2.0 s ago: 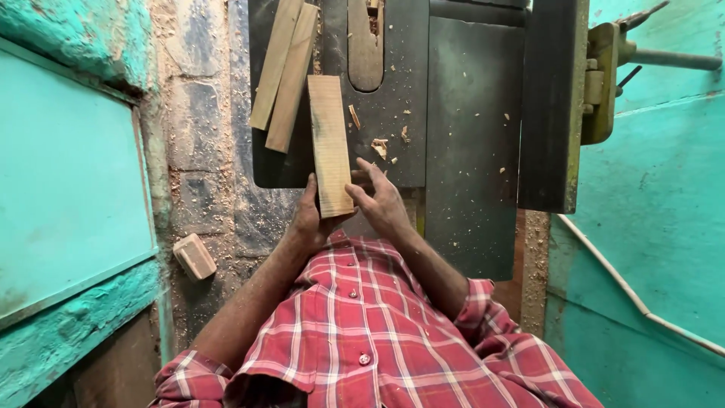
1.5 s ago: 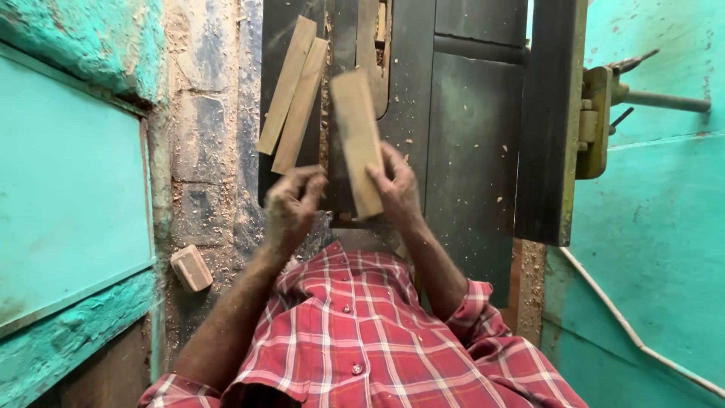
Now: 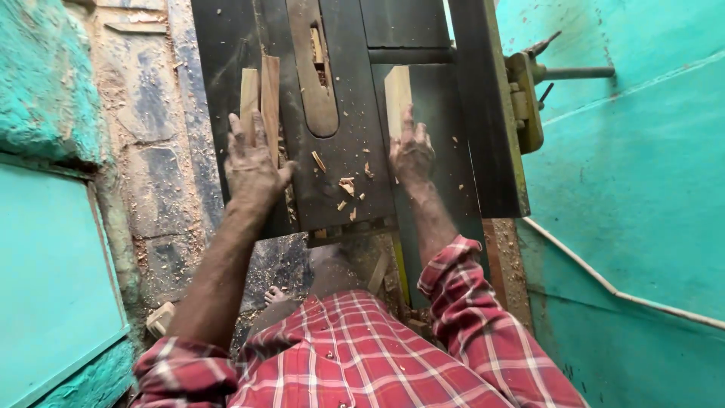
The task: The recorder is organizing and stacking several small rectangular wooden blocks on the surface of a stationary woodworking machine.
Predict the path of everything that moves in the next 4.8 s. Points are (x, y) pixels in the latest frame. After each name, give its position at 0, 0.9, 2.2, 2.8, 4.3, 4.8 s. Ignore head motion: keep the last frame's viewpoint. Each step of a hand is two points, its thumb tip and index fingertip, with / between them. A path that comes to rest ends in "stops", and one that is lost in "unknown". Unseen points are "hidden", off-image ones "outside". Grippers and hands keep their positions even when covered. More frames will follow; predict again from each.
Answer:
wide pale wooden block: (400, 113) (381, 44) (384, 99) (381, 59) (322, 106) (338, 175)
light wooden block: (248, 111) (219, 66) (209, 85) (214, 98) stops
brownish wooden block: (270, 108) (242, 64) (235, 82) (246, 98) stops
left hand: (290, 165)/(249, 110) (254, 111)/(203, 74) (250, 131)/(206, 88) (251, 125)/(210, 88) (308, 167)/(287, 125) (369, 242)/(354, 194)
right hand: (393, 138)/(412, 103) (377, 57)/(392, 24) (379, 114)/(392, 79) (378, 74)/(388, 38) (342, 111)/(326, 120) (357, 190)/(342, 182)

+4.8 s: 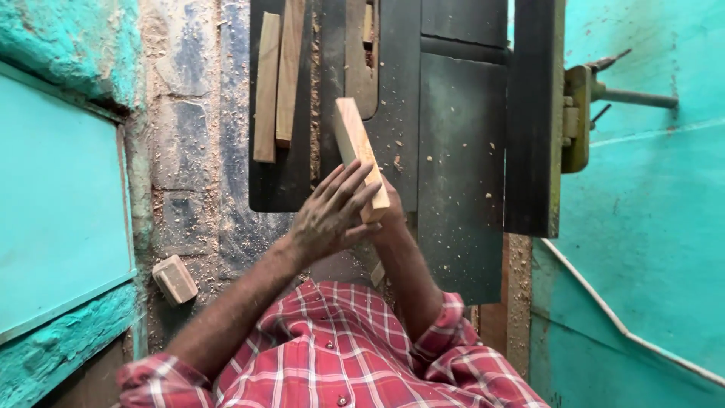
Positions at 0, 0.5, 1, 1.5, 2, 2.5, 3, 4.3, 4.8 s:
wide pale wooden block: (360, 156) (419, 152) (427, 101) (427, 77) (425, 50) (425, 3) outside (422, 70) (422, 43)
left hand: (380, 233)/(375, 180) (406, 107)/(366, 70) (289, 118)/(258, 63) (280, 106)/(255, 55) (274, 99)/(250, 47) (287, 97)/(217, 39) (209, 116)/(219, 113) (226, 128)/(230, 128) (225, 126)/(227, 127)
right hand: (377, 176)/(362, 165) (417, 170)/(439, 139) (420, 110)/(441, 81) (421, 85)/(438, 53) (418, 58)/(436, 23) (426, 5)/outside outside (417, 80)/(433, 45) (417, 54)/(433, 20)

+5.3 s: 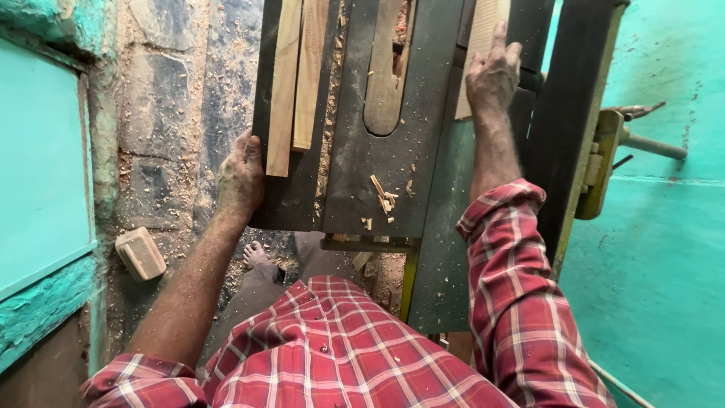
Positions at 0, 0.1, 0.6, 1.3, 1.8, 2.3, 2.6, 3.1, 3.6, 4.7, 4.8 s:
wide pale wooden block: (481, 48) (482, 45) (481, 25) (481, 6) outside outside (379, 147) (349, 217) (389, 229) (482, 68) (485, 59)
left hand: (252, 140)/(248, 129) (252, 140)/(250, 129) (256, 134)/(252, 123) (254, 132)/(251, 122) (251, 136)/(249, 126) (243, 151)/(251, 142) (350, 225)/(342, 198) (345, 277)/(322, 243) (361, 308)/(354, 267) (282, 180)/(258, 151) (282, 181)/(258, 152)
right hand: (477, 57)/(503, 23) (481, 50)/(506, 15) (485, 24)/outside (488, 1)/outside outside outside (395, 159)/(378, 146) (371, 259)/(364, 241) (400, 252)/(397, 224) (472, 87)/(504, 60) (475, 77)/(506, 48)

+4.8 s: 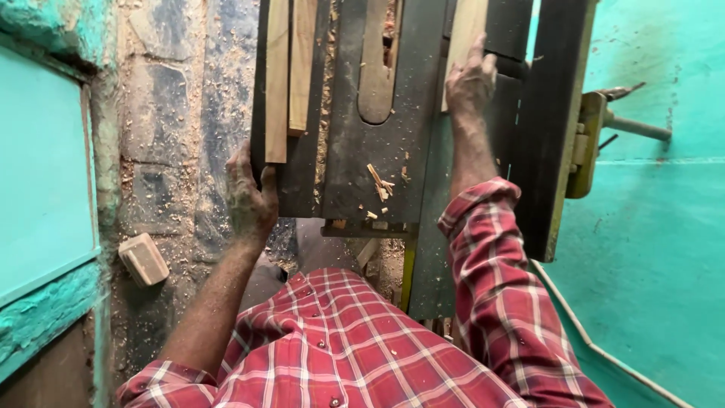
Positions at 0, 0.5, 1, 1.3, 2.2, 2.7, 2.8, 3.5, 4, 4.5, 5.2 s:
wide pale wooden block: (464, 45) outside (474, 46) (457, 113) (467, 62) (469, 25) (469, 18) (437, 53) (390, 181) (431, 182) (454, 120)
left hand: (269, 168)/(245, 143) (268, 166)/(245, 141) (268, 168)/(247, 143) (273, 171)/(250, 146) (274, 169)/(250, 143) (276, 160)/(252, 133) (275, 158)/(251, 132) (272, 174)/(248, 151) (390, 271)/(403, 231) (435, 134)/(395, 101) (315, 116)/(266, 57)
right hand: (456, 64)/(484, 33) (463, 7)/outside (467, 65)/(498, 28) (445, 140)/(468, 110) (459, 81)/(482, 48) (471, 30)/outside (473, 22)/outside (461, 70)/(435, 61) (402, 196)/(377, 189) (416, 221)/(456, 196) (441, 134)/(469, 105)

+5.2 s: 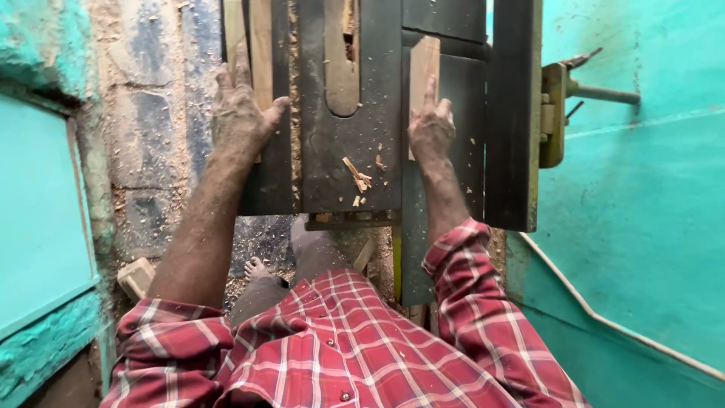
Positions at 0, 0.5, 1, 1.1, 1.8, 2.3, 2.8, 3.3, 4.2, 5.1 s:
wide pale wooden block: (423, 95) (425, 69) (427, 49) (427, 41) outside outside outside (324, 59) (279, 40) (298, 33)
light wooden block: (234, 45) (234, 45) (234, 45) (234, 45) (234, 45) (234, 45) (234, 45) (234, 45) (234, 45) (249, 64)
left hand: (285, 103)/(229, 49) (289, 99)/(209, 45) (289, 95)/(212, 44) (286, 94)/(212, 45) (283, 94)/(211, 43) (279, 95)/(206, 46) (275, 103)/(199, 55) (295, 87)/(256, 46) (280, 93)/(255, 57) (266, 85)/(230, 55)
right hand: (413, 112)/(434, 78) (416, 81)/(435, 46) (417, 64)/(436, 26) (419, 56)/(437, 19) (418, 9)/outside outside outside (322, 70)/(327, 52) (293, 38)/(291, 19) (322, 63)/(317, 52)

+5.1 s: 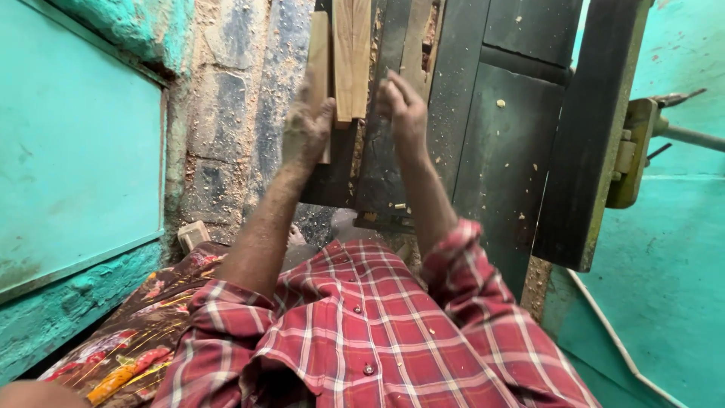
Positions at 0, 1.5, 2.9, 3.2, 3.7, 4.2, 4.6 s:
light wooden block: (318, 82) (509, 119) (517, 17) (520, 1) outside (409, 154) (403, 190)
left hand: (330, 101)/(303, 67) (347, 158)/(306, 126) (347, 140)/(303, 106) (347, 139)/(303, 106) (345, 145)/(301, 113) (381, 209)/(378, 185) (392, 247)/(370, 212)
right hand: (388, 86)/(385, 73) (493, 130)/(526, 106) (514, 28)/outside (517, 13)/outside outside (425, 168)/(399, 169) (415, 202)/(418, 185)

